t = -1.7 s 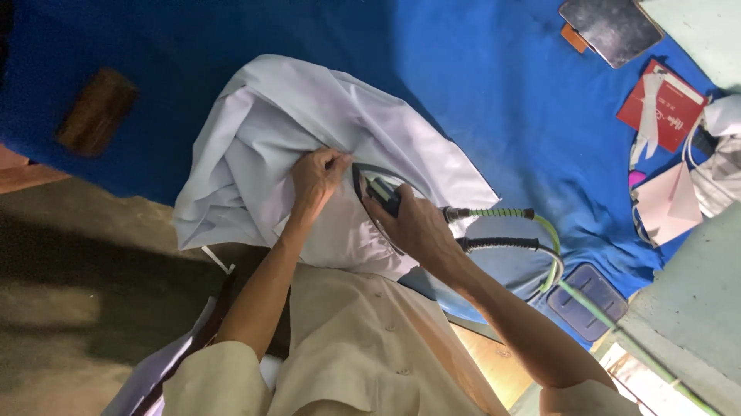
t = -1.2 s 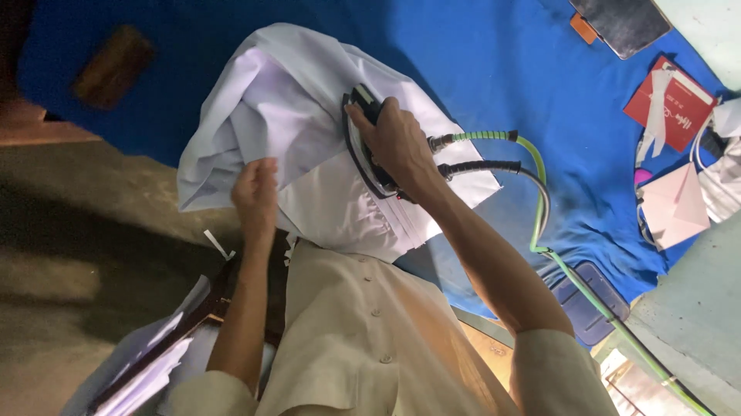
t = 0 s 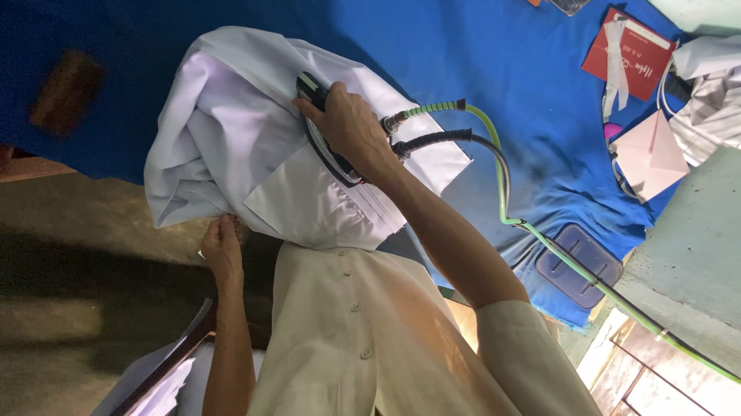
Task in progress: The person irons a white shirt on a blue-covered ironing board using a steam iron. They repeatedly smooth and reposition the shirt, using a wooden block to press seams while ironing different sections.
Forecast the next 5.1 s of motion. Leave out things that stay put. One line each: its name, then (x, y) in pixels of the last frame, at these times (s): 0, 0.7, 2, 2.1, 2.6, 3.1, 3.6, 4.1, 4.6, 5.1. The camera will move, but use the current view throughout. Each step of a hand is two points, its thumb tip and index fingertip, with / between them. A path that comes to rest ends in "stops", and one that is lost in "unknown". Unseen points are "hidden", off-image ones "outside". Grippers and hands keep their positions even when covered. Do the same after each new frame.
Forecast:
white shirt: (289, 144) (290, 143) (301, 144) (301, 144) (301, 144) (301, 144) (301, 144) (301, 144) (313, 157) (302, 148)
steam iron: (331, 133) (336, 133) (325, 132) (340, 146) (405, 209) (472, 246) (552, 273) (546, 260) stops
wooden block: (66, 92) (66, 92) (94, 60) (128, 58) (316, 144) (351, 179) (348, 179) (199, 75) (76, 48) (76, 48)
left hand: (226, 215)/(235, 220) (226, 215)/(236, 219) (118, 77)/(67, 46) (152, 82)/(107, 45) (316, 166)/(337, 132) (353, 199)/(374, 174) (346, 198)/(373, 172) (228, 72)/(218, 58) (288, 137)/(285, 129) (342, 148)/(343, 135)
right hand: (298, 98)/(331, 110) (298, 101)/(334, 110) (292, 125)/(325, 128) (307, 147)/(338, 149) (375, 232)/(401, 223) (464, 241)/(472, 245) (580, 236)/(564, 269) (570, 245)/(592, 249) (432, 182)/(437, 185) (400, 183)/(420, 166)

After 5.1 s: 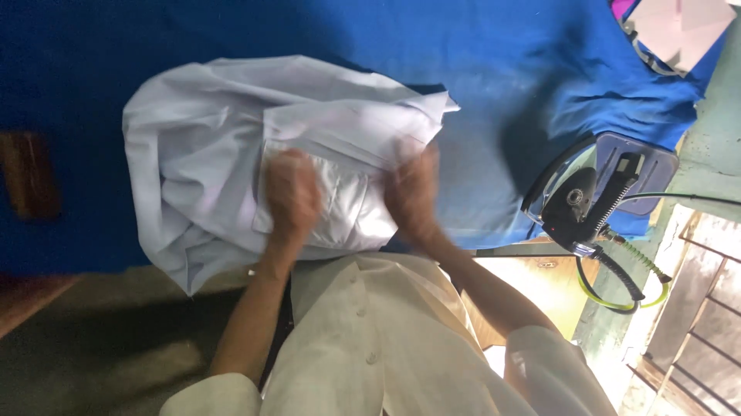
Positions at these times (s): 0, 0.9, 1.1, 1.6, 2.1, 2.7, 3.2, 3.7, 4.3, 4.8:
white shirt: (284, 168) (280, 166) (283, 168) (276, 161) (265, 155) (266, 160) (260, 156) (270, 154) stops
steam iron: (579, 199) (582, 209) (566, 215) (365, 203) (336, 177) (373, 204) (329, 181) (390, 201) (414, 215) (422, 222)
left hand: (314, 170)/(309, 156) (267, 180)/(266, 178) (287, 166)/(281, 167) (298, 150)/(284, 154) (282, 144)/(284, 157) (281, 148)/(284, 160) (279, 144)/(281, 156) stops
right hand: (392, 170)/(405, 145) (615, 170)/(596, 191) (591, 176)/(576, 194) (344, 216)/(371, 205) (311, 194)/(344, 190) (349, 213)/(378, 219) (298, 198)/(335, 199) (363, 210)/(388, 220) (401, 216)/(417, 231) (412, 219)/(427, 233)

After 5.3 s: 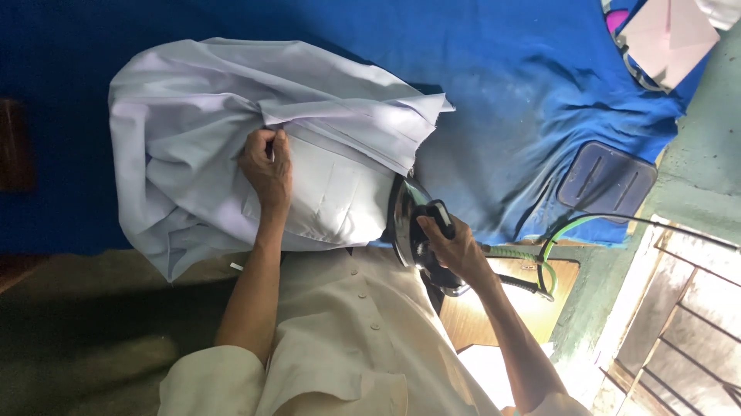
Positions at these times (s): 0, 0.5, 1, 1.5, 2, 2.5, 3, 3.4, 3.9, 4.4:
white shirt: (266, 144) (274, 151) (274, 151) (274, 151) (271, 150) (276, 136) (266, 142) (256, 149) (254, 143) (246, 149)
steam iron: (424, 231) (545, 273) (565, 219) (558, 211) (560, 210) (560, 210) (560, 210) (557, 207) (351, 189) (343, 190)
wooden block: (15, 146) (13, 142) (335, 175) (246, 155) (40, 146) stops
left hand: (280, 132)/(279, 141) (36, 113)/(5, 124) (341, 195)/(366, 185) (266, 145)/(272, 142) (257, 139)/(231, 125) (309, 104)/(300, 86) (264, 186)/(266, 182) (285, 189)/(278, 186) (286, 176)/(276, 185) (273, 173)/(275, 189)
right hand: (422, 219)/(432, 243) (582, 247)/(552, 282) (620, 177)/(591, 207) (609, 183)/(625, 197) (402, 143)/(408, 152) (373, 156)/(403, 128) (570, 165)/(628, 173) (606, 168)/(586, 182) (312, 208)/(343, 196) (308, 195)/(344, 188)

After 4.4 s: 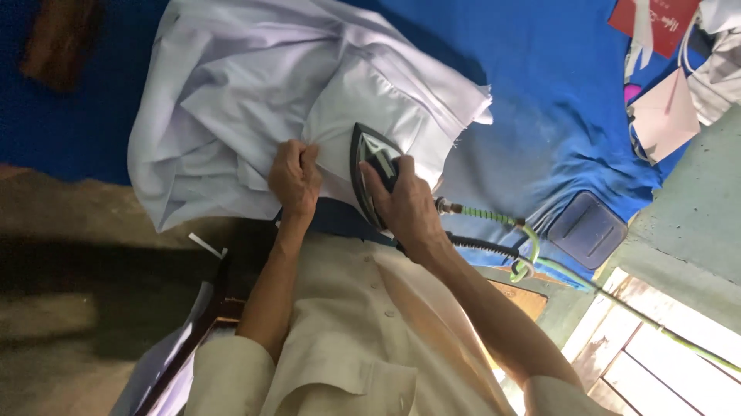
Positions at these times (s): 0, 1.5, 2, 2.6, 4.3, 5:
steam iron: (384, 176) (423, 215) (396, 200) (379, 198) (412, 217) (451, 220)
wooden block: (58, 40) (58, 40) (58, 40) (58, 40) hidden (352, 172)
left hand: (312, 142)/(307, 158) (314, 134)/(311, 155) (312, 143)/(304, 161) (311, 136)/(307, 161) (123, 81)/(123, 65) (365, 191)/(375, 162)
right hand: (361, 169)/(391, 172) (408, 247)/(428, 228) (382, 237)/(392, 209) (367, 229)/(369, 208) (413, 259)/(400, 239) (458, 258)/(445, 237)

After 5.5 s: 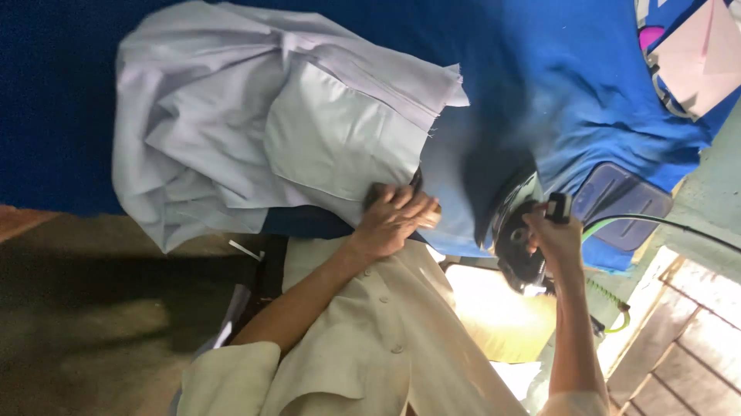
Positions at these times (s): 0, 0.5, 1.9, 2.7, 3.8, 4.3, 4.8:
white shirt: (278, 121) (278, 121) (275, 119) (283, 105) (279, 112) (288, 119) (288, 119)
steam iron: (527, 233) (518, 227) (469, 227) (404, 165) (393, 186) (408, 170) (422, 176)
wooden block: (391, 201) (24, 114) (30, 123) (30, 123) (30, 123) (30, 123) (31, 109)
left hand: (410, 219)/(432, 200) (59, 114)/(1, 98) (331, 146)/(341, 118) (327, 130)/(340, 105) (332, 128)/(343, 104) (135, 83)/(90, 54) (58, 105)/(26, 90)
right hand: (529, 211)/(536, 206) (396, 239)/(406, 219) (477, 204)/(479, 222) (426, 128)/(422, 164) (394, 147)/(402, 181) (421, 127)/(425, 159) (438, 138)/(439, 158)

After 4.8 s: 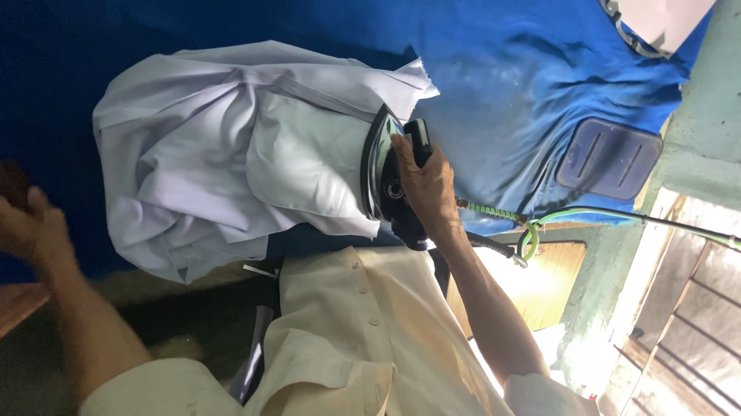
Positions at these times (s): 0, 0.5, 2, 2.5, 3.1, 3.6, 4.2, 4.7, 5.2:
white shirt: (249, 153) (249, 153) (240, 160) (116, 245) (183, 179) (213, 170) (200, 184) (201, 182) (191, 153)
steam iron: (396, 176) (503, 219) (583, 181) (583, 181) (583, 181) (583, 181) (585, 190) (509, 230) (340, 177)
wooden block: (12, 196) (363, 150) (4, 201) stops
left hand: (35, 186)/(2, 180) (378, 153)/(374, 123) (342, 225)/(340, 243) outside (226, 94)/(216, 90) (295, 154)/(307, 128) (255, 208)/(252, 191) (305, 174)/(318, 151) (291, 145)/(300, 121)
right hand: (399, 139)/(408, 154) (519, 185)/(515, 205) (286, 156)/(274, 142) (2, 241)/(100, 228) (332, 237)/(335, 240) (330, 197)/(344, 163) (622, 164)/(611, 193) (524, 212)/(520, 222) (317, 192)/(350, 205)

